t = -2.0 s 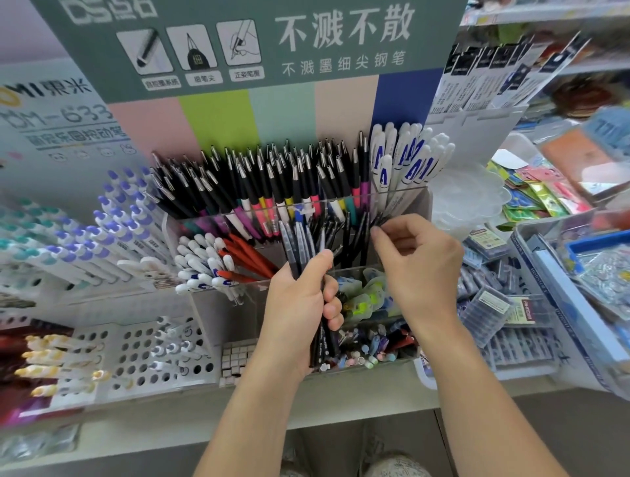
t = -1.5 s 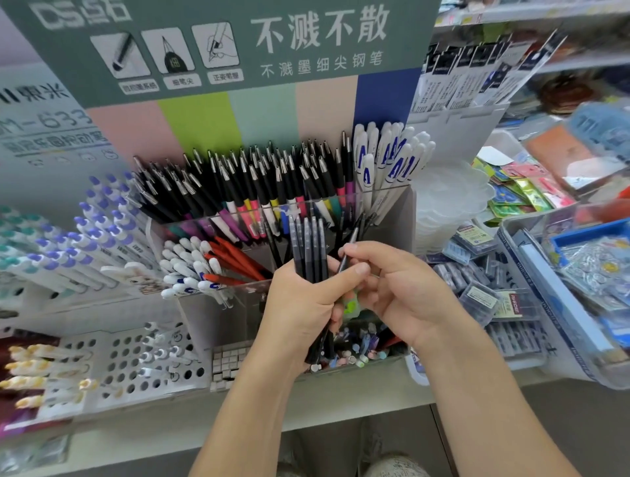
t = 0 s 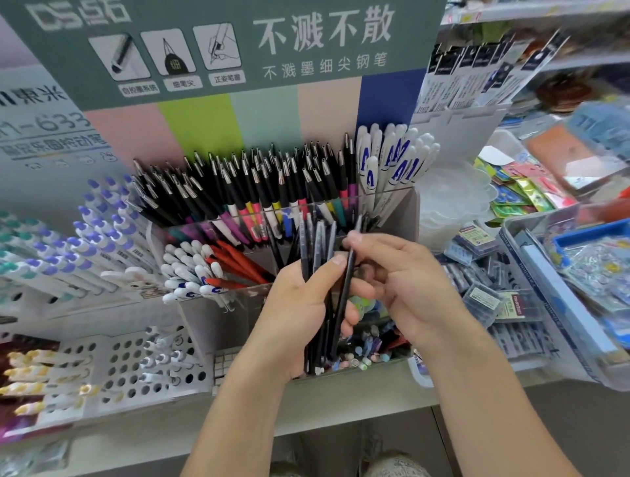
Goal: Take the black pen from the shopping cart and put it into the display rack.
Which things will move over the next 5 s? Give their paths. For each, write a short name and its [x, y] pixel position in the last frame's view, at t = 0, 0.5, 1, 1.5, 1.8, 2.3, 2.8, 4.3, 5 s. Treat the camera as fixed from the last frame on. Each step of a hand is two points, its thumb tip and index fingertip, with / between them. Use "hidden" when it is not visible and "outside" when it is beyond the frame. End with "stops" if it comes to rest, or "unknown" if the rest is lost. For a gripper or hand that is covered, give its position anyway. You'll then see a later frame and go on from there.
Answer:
bunch of black pens: [315, 280] [288, 278] [293, 281] [313, 279] [288, 277] [273, 286] [283, 283] [301, 276] [278, 274]
black pen: [345, 285] [363, 241] hidden hidden hidden hidden hidden hidden hidden
black pen: hidden hidden [312, 285] [358, 274] [376, 240] [333, 253] hidden hidden hidden
left hand: [342, 255]/[361, 260] [302, 240]/[315, 255] [313, 249]/[327, 253] [334, 250]/[350, 261] [301, 250]/[314, 260] [283, 254]/[299, 257] [303, 255]/[315, 262] [321, 241]/[337, 259] [291, 236]/[304, 266]
right hand: [350, 238]/[344, 248] [383, 220]/[381, 214] [349, 238]/[356, 232] [382, 220]/[371, 225] [393, 223]/[390, 211] [338, 252]/[340, 242] [369, 236]/[378, 226] [349, 226]/[347, 229] [427, 183]/[420, 187]

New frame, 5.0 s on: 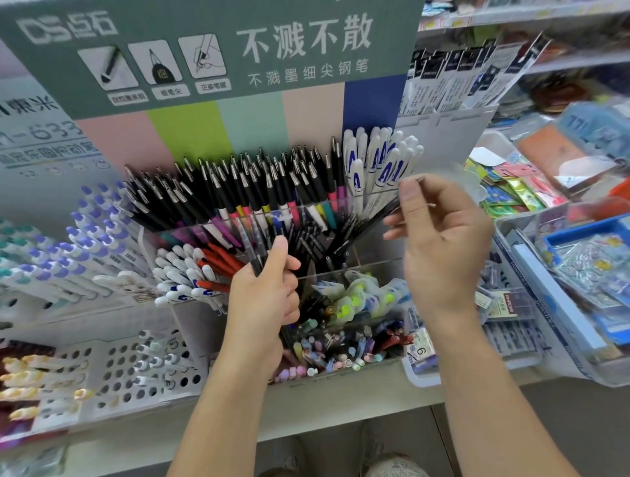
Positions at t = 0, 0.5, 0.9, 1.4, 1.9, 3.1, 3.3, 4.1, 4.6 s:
bunch of black pens: [268, 275] [284, 274] [298, 260] [332, 265] [261, 258] [271, 244] [315, 236] hidden hidden
black pen: [372, 221] [328, 246] hidden hidden hidden hidden hidden hidden hidden
black pen: hidden hidden [309, 255] [342, 261] [369, 221] hidden hidden hidden hidden
left hand: [280, 238]/[294, 267] [287, 245]/[301, 258] [312, 234]/[336, 249] [351, 244]/[376, 274] [260, 230]/[290, 251] [268, 237]/[292, 229] [317, 233]/[340, 231] [284, 294]/[311, 257] [291, 294]/[288, 246]
right hand: [409, 184]/[403, 188] [342, 233]/[339, 223] [346, 226]/[343, 228] [348, 236]/[341, 239] [392, 198]/[390, 190] [351, 245]/[341, 226] [343, 217]/[339, 212] [334, 246]/[327, 237] [328, 257]/[327, 230]

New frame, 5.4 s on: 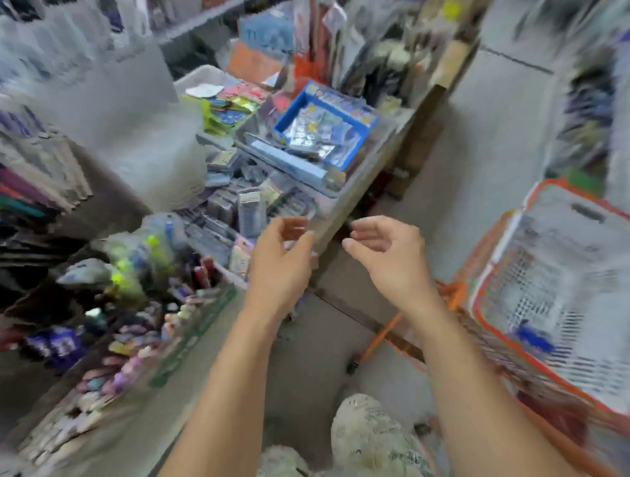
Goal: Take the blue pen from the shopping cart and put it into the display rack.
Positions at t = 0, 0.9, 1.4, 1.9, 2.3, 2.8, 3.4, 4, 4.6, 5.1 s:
bunch of blue pens: [533, 337] [536, 338] [525, 333] [531, 329] [547, 322] [557, 313] [572, 301] [446, 264] outside outside
left hand: [308, 231]/[309, 222] [538, 294]/[533, 294] [534, 289]/[533, 293] [533, 287]/[536, 290] [527, 287]/[528, 292] [522, 287]/[523, 291] [551, 280]/[540, 282] [381, 222]/[390, 233] [87, 386]/[61, 395] [112, 262]/[113, 264]
right hand: [342, 242]/[348, 227] [515, 330]/[537, 357] [512, 328]/[523, 342] [518, 331]/[524, 333] [525, 317]/[532, 318] [533, 311]/[539, 309] [536, 306]/[539, 302] [441, 235]/[392, 250] [82, 371]/[31, 398] [51, 255]/[71, 271]

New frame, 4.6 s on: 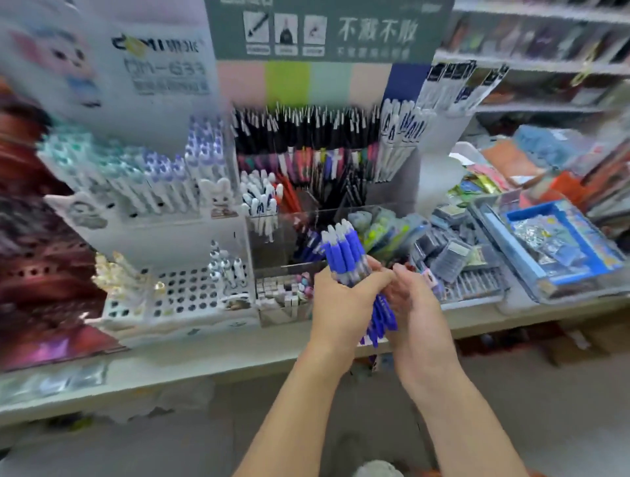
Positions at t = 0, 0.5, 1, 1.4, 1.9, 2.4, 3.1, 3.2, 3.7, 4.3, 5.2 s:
bunch of blue pens: [358, 280] [401, 234] [396, 202] [377, 190] [379, 190] [384, 197] [351, 192] [352, 190] [350, 186] [384, 186] [358, 184]
blue pen: hidden [419, 235] [451, 172] [420, 161] [401, 180] hidden hidden hidden hidden hidden hidden
blue pen: hidden hidden hidden hidden hidden [401, 195] [408, 173] [392, 184] [384, 191] hidden hidden
left hand: [388, 278]/[384, 272] [432, 228]/[437, 229] [412, 189]/[413, 188] [395, 179]/[397, 177] [395, 180]/[397, 177] [408, 187]/[414, 185] [371, 178]/[371, 177] [373, 177]/[372, 175] [371, 172]/[370, 171] [406, 176]/[411, 174] [373, 161]/[370, 165]
right hand: [391, 269]/[362, 261] [413, 204]/[397, 217] [462, 147]/[468, 145] [426, 155]/[429, 151] [408, 176]/[408, 159] [398, 172]/[390, 183] [408, 166]/[407, 164] [397, 184]/[392, 184] [399, 194]/[388, 194] [415, 150]/[409, 163] [433, 144]/[438, 137]

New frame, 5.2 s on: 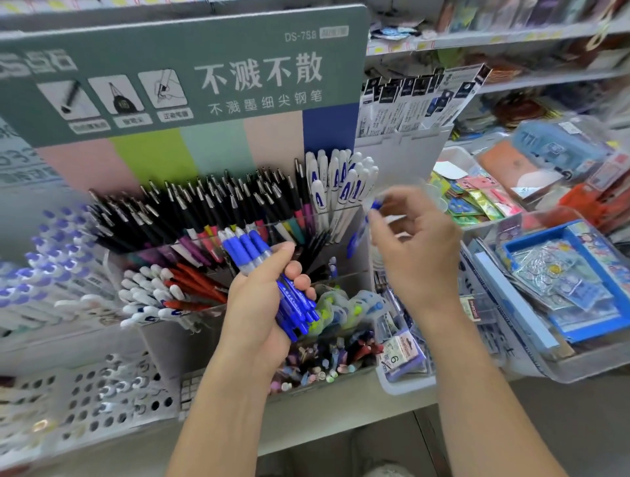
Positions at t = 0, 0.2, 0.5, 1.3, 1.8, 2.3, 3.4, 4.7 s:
bunch of blue pens: [271, 281] [266, 281] [276, 280] [334, 281] [299, 269] [281, 275] [317, 288] [286, 281]
blue pen: [362, 228] [340, 252] [333, 263] hidden hidden hidden hidden hidden
blue pen: hidden hidden hidden [357, 284] [374, 220] [335, 247] hidden hidden
left hand: [293, 244]/[286, 253] [283, 234]/[285, 246] [290, 246]/[297, 247] [371, 253]/[375, 263] [324, 231]/[326, 242] [305, 231]/[311, 243] [344, 250]/[354, 269] [314, 239]/[322, 251]
right hand: [374, 211]/[377, 205] [344, 248]/[341, 240] [343, 261]/[331, 251] [352, 240]/[355, 253] [408, 189]/[402, 196] [341, 239]/[340, 237] [349, 240]/[353, 253] [345, 220]/[337, 235]

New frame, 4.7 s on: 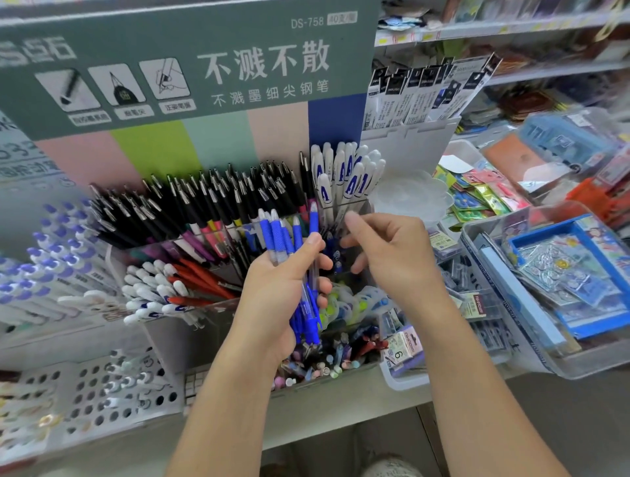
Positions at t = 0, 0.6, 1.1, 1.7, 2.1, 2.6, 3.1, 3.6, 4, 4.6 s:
bunch of blue pens: [290, 277] [289, 276] [286, 277] [314, 276] [297, 271] [286, 271] [294, 272] [317, 272] [285, 273] [286, 271]
blue pen: [314, 266] [407, 202] [339, 254] hidden hidden hidden hidden hidden hidden hidden
blue pen: hidden hidden hidden [342, 277] [402, 197] [350, 251] hidden hidden hidden hidden
blue pen: hidden hidden hidden hidden hidden hidden [315, 269] [345, 279] [383, 203] [354, 249]
left hand: [319, 234]/[327, 246] [313, 236]/[325, 246] [303, 237]/[297, 245] [343, 236]/[364, 246] [315, 230]/[331, 234] [301, 224]/[298, 237] [315, 223]/[328, 234] [341, 234]/[363, 253] [292, 229]/[308, 244] [301, 238]/[312, 238]
right hand: [350, 214]/[342, 230] [440, 176]/[440, 180] [348, 241]/[352, 246] [343, 228]/[337, 237] [442, 179]/[449, 171] [359, 232]/[357, 226] [353, 224]/[353, 222] [354, 228]/[353, 230] [425, 182]/[424, 182] [362, 231]/[362, 230]

